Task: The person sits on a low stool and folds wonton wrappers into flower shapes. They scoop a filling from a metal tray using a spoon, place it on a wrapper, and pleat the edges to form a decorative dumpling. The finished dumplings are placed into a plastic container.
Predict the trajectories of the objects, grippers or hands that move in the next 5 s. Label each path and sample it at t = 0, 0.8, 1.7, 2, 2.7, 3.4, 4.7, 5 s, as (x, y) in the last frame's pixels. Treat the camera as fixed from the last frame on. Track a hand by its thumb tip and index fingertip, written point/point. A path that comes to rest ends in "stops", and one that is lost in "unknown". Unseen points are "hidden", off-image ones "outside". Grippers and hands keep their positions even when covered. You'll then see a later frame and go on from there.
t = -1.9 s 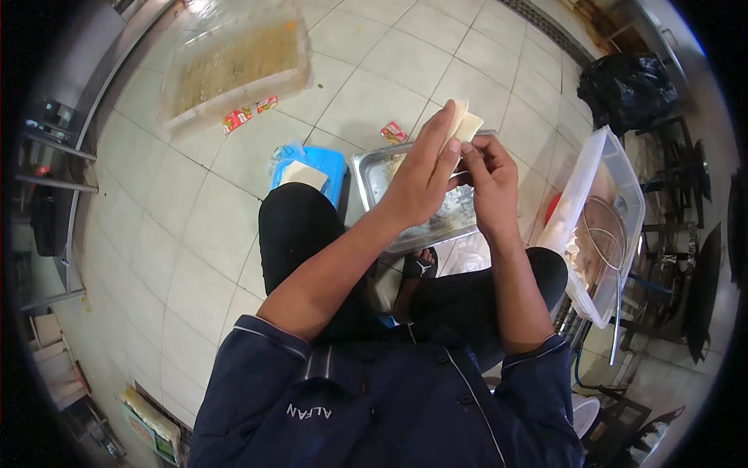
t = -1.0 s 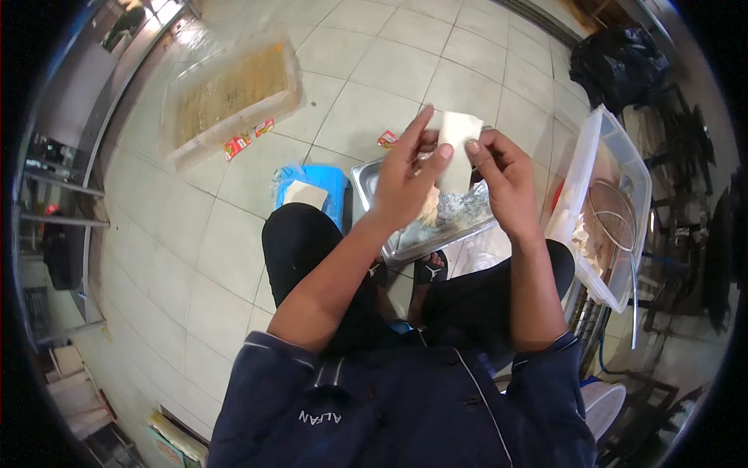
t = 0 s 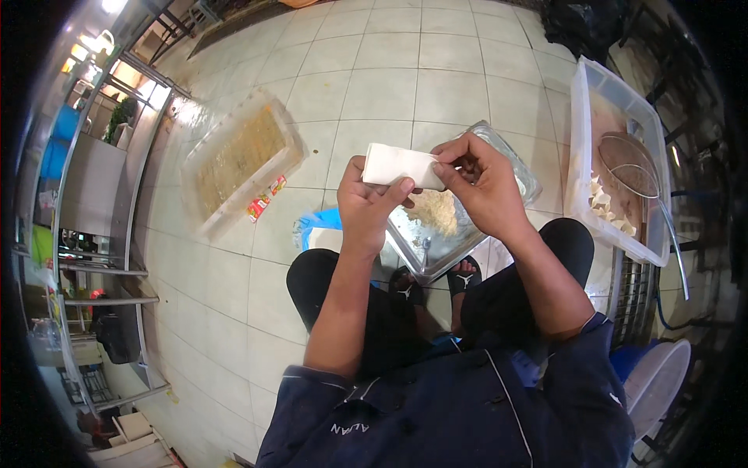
pale square wonton wrapper: (403, 167) (407, 192) (391, 168) (391, 172) (407, 168) (421, 164) (410, 221) (408, 220)
left hand: (408, 179)/(386, 165) (410, 188)/(399, 179) (380, 167)/(379, 163) (387, 170)/(384, 167) (393, 170)/(396, 159) (400, 176)/(373, 153) (398, 233)/(396, 211) (396, 232)/(398, 214)
right hand: (438, 165)/(445, 160) (431, 171)/(435, 163) (405, 204)/(406, 170) (401, 205)/(403, 174) (421, 178)/(422, 164) (425, 193)/(425, 168) (418, 227)/(413, 209) (417, 226)/(411, 210)

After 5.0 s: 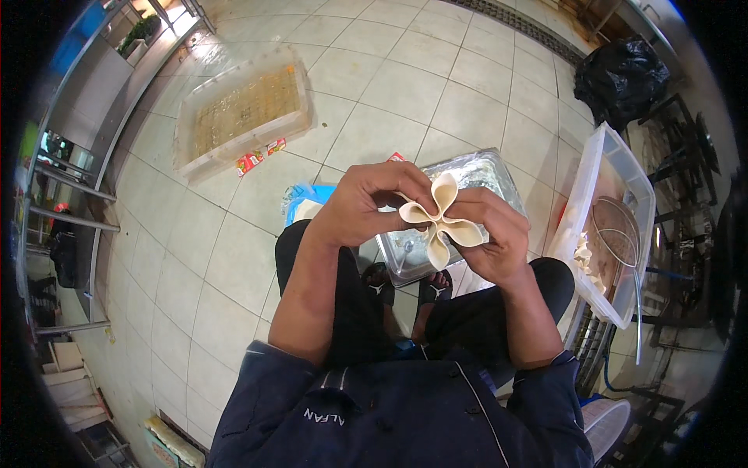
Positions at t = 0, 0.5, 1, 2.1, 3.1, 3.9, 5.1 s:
pale square wonton wrapper: (439, 219) (433, 222) (433, 214) (591, 284) hidden hidden hidden
pale square wonton wrapper: (307, 211) (307, 211) (307, 211) (307, 211) (307, 211) (307, 211) (280, 202)
small metal spoon: (406, 254) (406, 254) (406, 254) (406, 254) (406, 254) hidden (431, 216)
left hand: (421, 226)/(431, 210) (417, 226)/(429, 210) (424, 223)/(426, 205) (535, 266)/(534, 232) (368, 164)/(359, 140) (296, 168)/(295, 168) (259, 204)/(269, 200)
right hand: (446, 227)/(448, 209) (443, 230)/(443, 213) (451, 232)/(451, 217) (587, 293)/(597, 280) (613, 251)/(617, 250) (411, 252)/(421, 252) (442, 231)/(444, 225)

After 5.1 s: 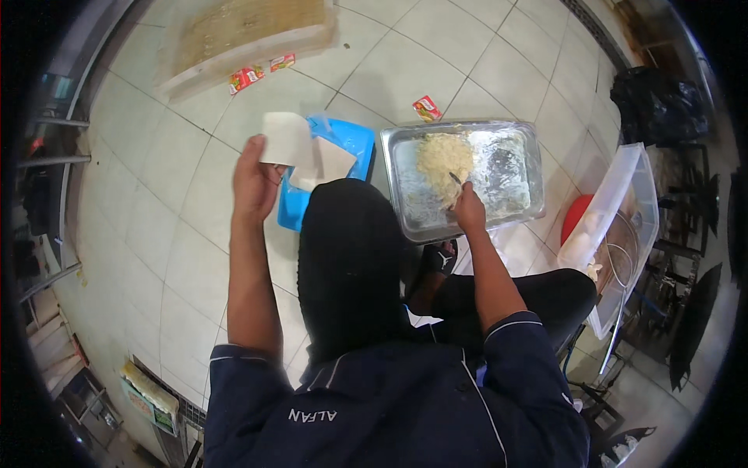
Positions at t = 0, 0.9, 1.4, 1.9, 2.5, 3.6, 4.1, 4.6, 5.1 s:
pale square wonton wrapper: (288, 139) (409, 63) (510, 146) (502, 154) (491, 151) (481, 134) (449, 121) (499, 167) (525, 180)
small metal spoon: (456, 179) (435, 209) (579, 183) (527, 191) (537, 172) (506, 183) (441, 209) hidden hidden
left hand: (259, 139)/(273, 134) (316, 67)/(376, 26) (479, 128)/(513, 123) (468, 135)/(499, 129) (456, 134)/(488, 126) (451, 121)/(473, 109) (420, 106)/(441, 94) (477, 153)/(492, 144) (517, 202)/(513, 153)
right hand: (460, 196)/(463, 189) (442, 209)/(442, 207) (572, 196)/(567, 181) (531, 208)/(530, 191) (546, 200)/(545, 188) (508, 183)/(507, 181) (447, 217)/(447, 213) (523, 184)/(513, 185) (522, 193)/(512, 193)

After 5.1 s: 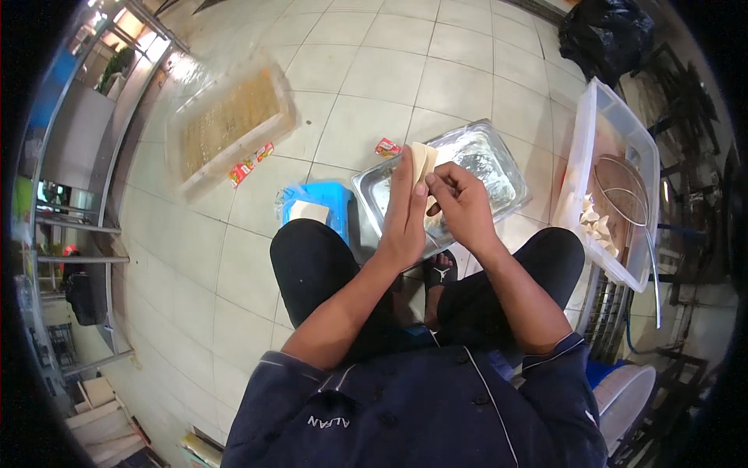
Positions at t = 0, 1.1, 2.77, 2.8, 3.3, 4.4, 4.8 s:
pale square wonton wrapper: (422, 166) (388, 154) (394, 186) (394, 186) (406, 197) (392, 187) (388, 186)
left hand: (420, 186)/(409, 151) (385, 169)/(380, 143) (388, 176)/(374, 161) (388, 176)/(374, 161) (402, 193)/(391, 178) (383, 181)/(384, 172) (377, 175)/(386, 162)
right hand: (430, 178)/(427, 182) (418, 165)/(418, 168) (429, 192)/(435, 187) (429, 192)/(435, 188) (436, 184)/(443, 181) (412, 219)/(412, 179) (407, 234)/(410, 174)

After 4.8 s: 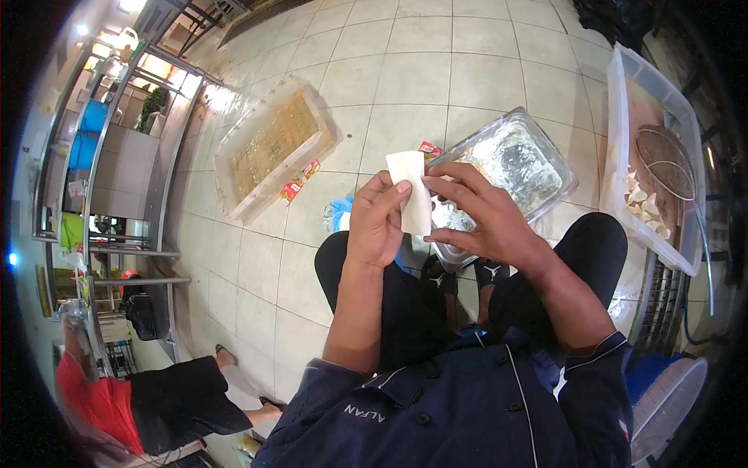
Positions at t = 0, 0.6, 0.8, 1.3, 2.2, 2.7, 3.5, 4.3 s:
pale square wonton wrapper: (413, 192) (424, 178) (429, 177) (414, 183) (431, 195) (433, 199) (443, 198) (434, 190)
left hand: (401, 183)/(410, 168) (394, 184)/(407, 167) (406, 183)/(397, 177) (381, 174)/(371, 166) (411, 187)/(406, 174) (419, 204)/(381, 174) (421, 206)/(407, 180) (416, 187)/(429, 172)
right hand: (435, 236)/(429, 178) (462, 178)/(452, 170) (464, 177)/(453, 177) (450, 197)/(441, 173) (449, 211)/(447, 192) (446, 215)/(443, 201) (450, 214)/(445, 200) (440, 223)/(445, 201)

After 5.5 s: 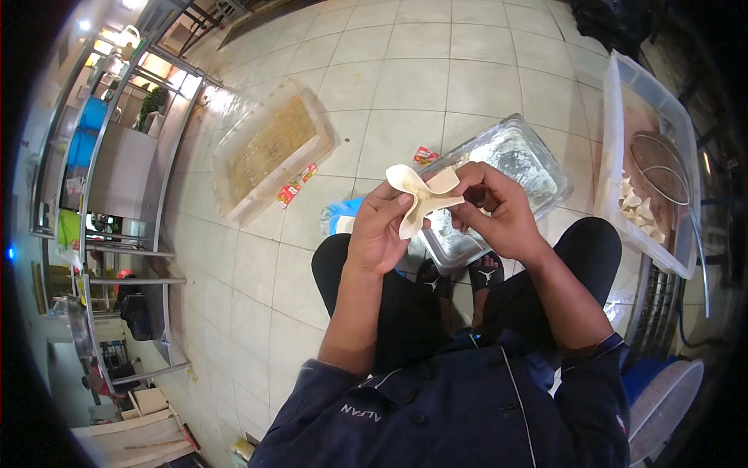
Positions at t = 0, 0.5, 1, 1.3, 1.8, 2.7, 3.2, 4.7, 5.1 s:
pale square wonton wrapper: (423, 198) (424, 197) (434, 202) (449, 200) (440, 206) (436, 217) (442, 183) (438, 212) (447, 235)
left hand: (402, 195)/(416, 175) (402, 193)/(416, 179) (419, 199)/(425, 185) (432, 207)/(434, 186) (428, 207)/(423, 184) (420, 216)/(416, 197) (417, 201)/(416, 178) (426, 221)/(423, 205) (431, 239)/(433, 225)
right hand: (457, 204)/(457, 191) (460, 186)/(450, 185) (456, 194)/(457, 198) (463, 182)/(463, 197) (455, 192)/(455, 200) (452, 221)/(444, 200) (450, 193)/(452, 185) (452, 224)/(448, 208) (461, 245)/(452, 230)

